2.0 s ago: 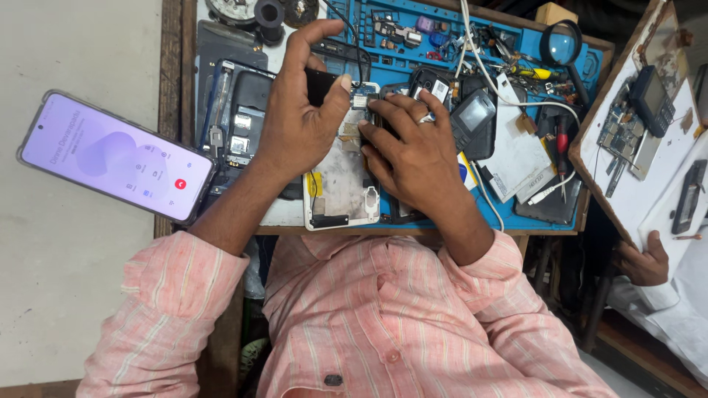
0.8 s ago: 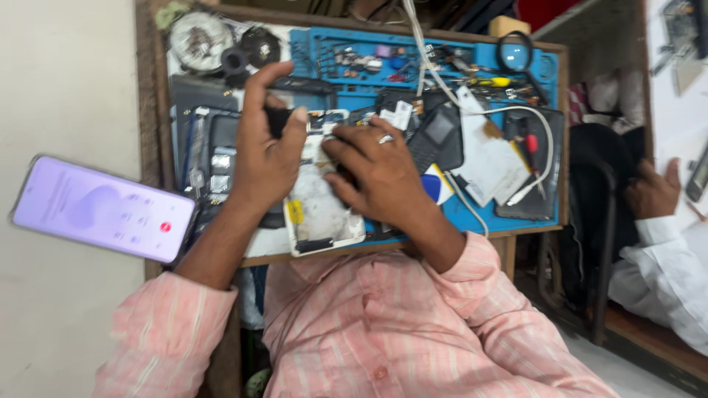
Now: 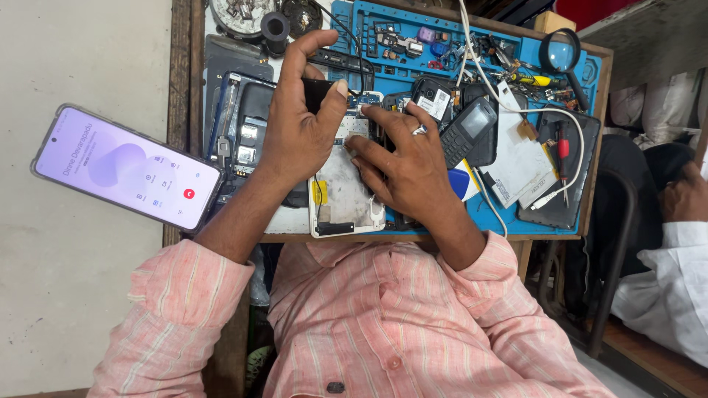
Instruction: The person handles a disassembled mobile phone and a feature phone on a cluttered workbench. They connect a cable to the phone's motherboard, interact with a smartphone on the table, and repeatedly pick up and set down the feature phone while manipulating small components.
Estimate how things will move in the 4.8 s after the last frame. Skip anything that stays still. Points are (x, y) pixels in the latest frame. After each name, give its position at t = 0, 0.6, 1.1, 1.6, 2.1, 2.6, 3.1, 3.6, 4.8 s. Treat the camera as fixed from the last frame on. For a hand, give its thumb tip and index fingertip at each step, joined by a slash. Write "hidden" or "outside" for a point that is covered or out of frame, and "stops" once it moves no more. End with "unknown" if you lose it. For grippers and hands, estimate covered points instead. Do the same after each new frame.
black feature phone with open back and white labels: (429, 104) (436, 101) (436, 102) (436, 102) (421, 122) (399, 105) (380, 102) (380, 103) (388, 108)
small flat black phone battery: (317, 95) (322, 93) (322, 96) (323, 97) (311, 99) (300, 96) (298, 91) (301, 106) (319, 142)
black power lead cable: (358, 55) (372, 49) (374, 52) (371, 52) (356, 56) (347, 39) (350, 35) (348, 44) (350, 63)
left hand: (342, 90)/(328, 40) (350, 89)/(338, 38) (351, 92)/(339, 41) (350, 94)/(339, 42) (337, 101)/(322, 46) (324, 92)/(306, 55) (318, 92)/(306, 66) (323, 111)/(311, 86) (350, 152)/(323, 113)
right hand: (357, 165)/(350, 144) (360, 163)/(355, 139) (360, 165)/(355, 143) (361, 165)/(355, 143) (409, 122)/(415, 88) (376, 123)/(369, 90) (361, 122)/(358, 100) (362, 124)/(356, 103) (365, 129)/(363, 101)

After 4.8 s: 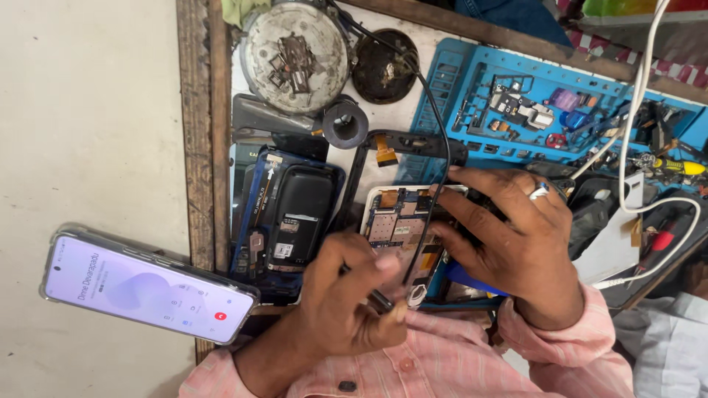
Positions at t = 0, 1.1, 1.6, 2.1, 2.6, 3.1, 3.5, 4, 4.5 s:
black feature phone with open back and white labels: (478, 216) (494, 230) (660, 240) (630, 235) (589, 229) (558, 224) (513, 193) (518, 140) (505, 135)
small flat black phone battery: (371, 294) (377, 293) (385, 290) (387, 288) (385, 290) (380, 288) (380, 290) (381, 293) (378, 296)
black power lead cable: (446, 149) (456, 178) (463, 177) (465, 173) (465, 174) (465, 170) (467, 175) (466, 176) (460, 176)
left hand: (408, 304)/(385, 254) (412, 296)/(386, 239) (416, 296)/(392, 240) (418, 292)/(397, 237) (417, 293)/(395, 237) (414, 293)/(390, 234) (415, 294)/(392, 233) (418, 303)/(393, 236) (412, 303)/(388, 236)
right hand: (434, 225)/(445, 195) (473, 286)/(547, 217) (576, 272)/outside (549, 269)/outside (521, 274)/(656, 230) (501, 281)/(608, 221) (476, 269)/(551, 180) (467, 217)/(560, 121) (473, 204)/(578, 120)

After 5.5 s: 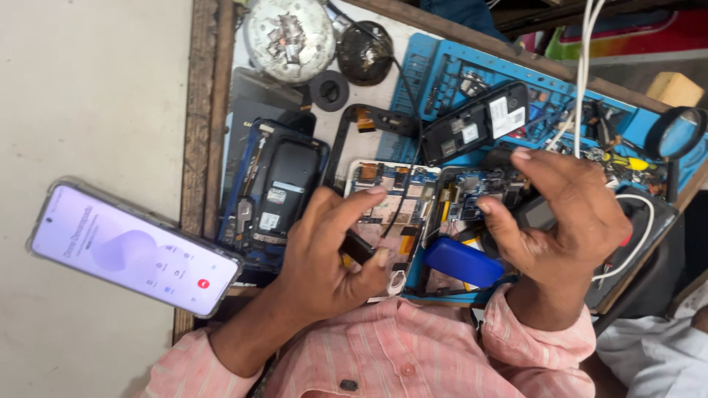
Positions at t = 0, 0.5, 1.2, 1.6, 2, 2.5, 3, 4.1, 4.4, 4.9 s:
small flat black phone battery: (357, 247) (366, 258) (372, 258) (372, 255) (374, 254) (374, 251) stops
black power lead cable: (420, 127) (414, 129) (408, 148) (433, 123) (429, 125) (419, 130) (418, 139) (420, 127) stops
tiny component with thin wires: hidden hidden hidden (417, 30) (413, 54) (423, 110) hidden (437, 118) (483, 136) (481, 26)
left hand: (388, 252)/(372, 190) (392, 261)/(385, 201) (395, 264)/(396, 202) (394, 260)/(396, 198) (397, 259)/(398, 199) (398, 255)/(399, 196) (398, 255)/(398, 195) stops
right hand: (474, 192)/(525, 156) (444, 196)/(479, 156) (375, 64)/(395, 42) (435, 26)/(436, 28) (436, 62)/(435, 54) (431, 100)/(439, 101) (390, 80)/(399, 52) (450, 140)/(461, 135) (502, 112)/(515, 107) (502, 17)/(494, 13)

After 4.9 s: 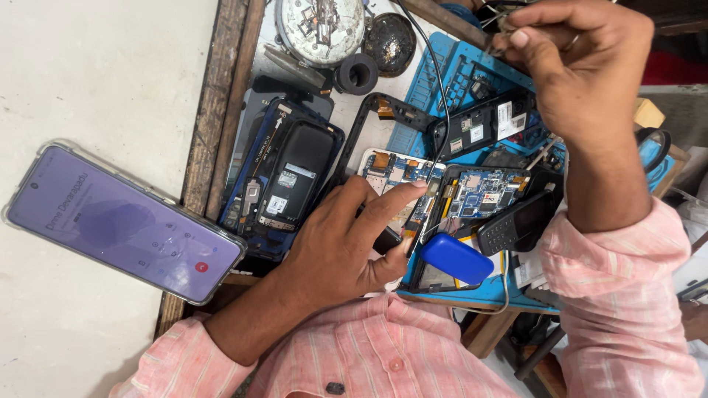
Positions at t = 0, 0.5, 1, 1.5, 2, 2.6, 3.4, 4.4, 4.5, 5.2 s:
tiny component with thin wires: (500, 31) (492, 21) (505, 39) (500, 35) (496, 39) (491, 41) (507, 15) (491, 30) hidden hidden
right hand: (520, 24)/(515, 19) (529, 41)/(506, 24) (544, 40)/(513, 19) (510, 42)/(508, 26) (510, 27)/(520, 7) (507, 28)/(509, 22) (526, 22)/(524, 9) (493, 44)/(502, 19) (492, 43)/(501, 8) (499, 30)/(501, 22)

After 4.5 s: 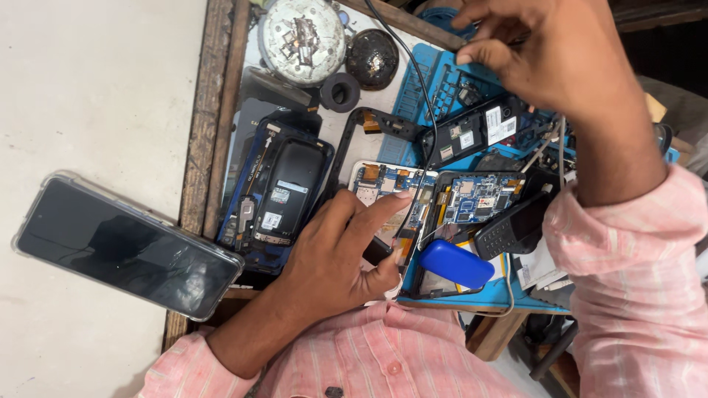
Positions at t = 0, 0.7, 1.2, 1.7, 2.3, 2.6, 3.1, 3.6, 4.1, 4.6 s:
black power lead cable: (435, 129) (438, 129) (444, 127) (449, 130) (446, 131) (447, 129) (444, 129) (443, 130) stops
right hand: (467, 55)/(471, 22) (473, 42)/(474, 34) (519, 33)/(510, 29) (514, 52)/(512, 32) (514, 48)/(519, 46) (519, 42)/(526, 39) (510, 50)/(528, 54) (491, 46)/(518, 52) (487, 42)/(507, 37) (502, 41)/(528, 33)

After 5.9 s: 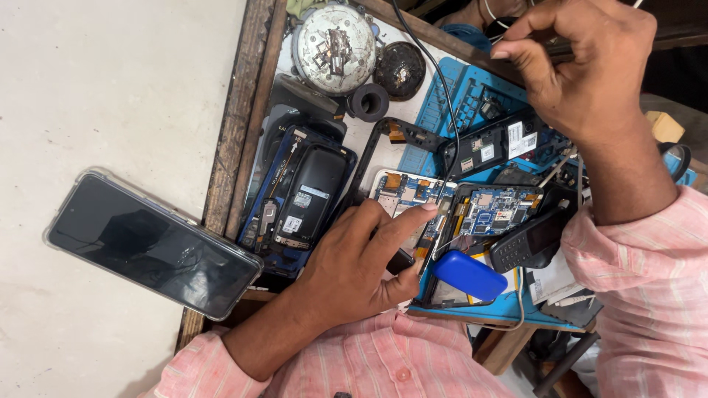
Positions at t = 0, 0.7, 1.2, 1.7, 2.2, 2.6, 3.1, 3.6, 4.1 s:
black power lead cable: (457, 139) (456, 142) (454, 142) (454, 143) (457, 144) (457, 143) (459, 138) (449, 138) (446, 149)
left hand: (421, 266)/(426, 206) (420, 268)/(424, 207) (416, 264)/(419, 204) (415, 267)/(418, 204) (416, 270)/(420, 206) (413, 269)/(419, 205) (411, 265)/(413, 197) stops
right hand: (514, 54)/(519, 46) (510, 64)/(548, 54) (527, 53)/(535, 62) (519, 42)/(552, 51) (572, 17)/outside (565, 39)/(588, 3) (452, 257)/(456, 222) (413, 252)/(413, 234) (414, 259)/(415, 248)

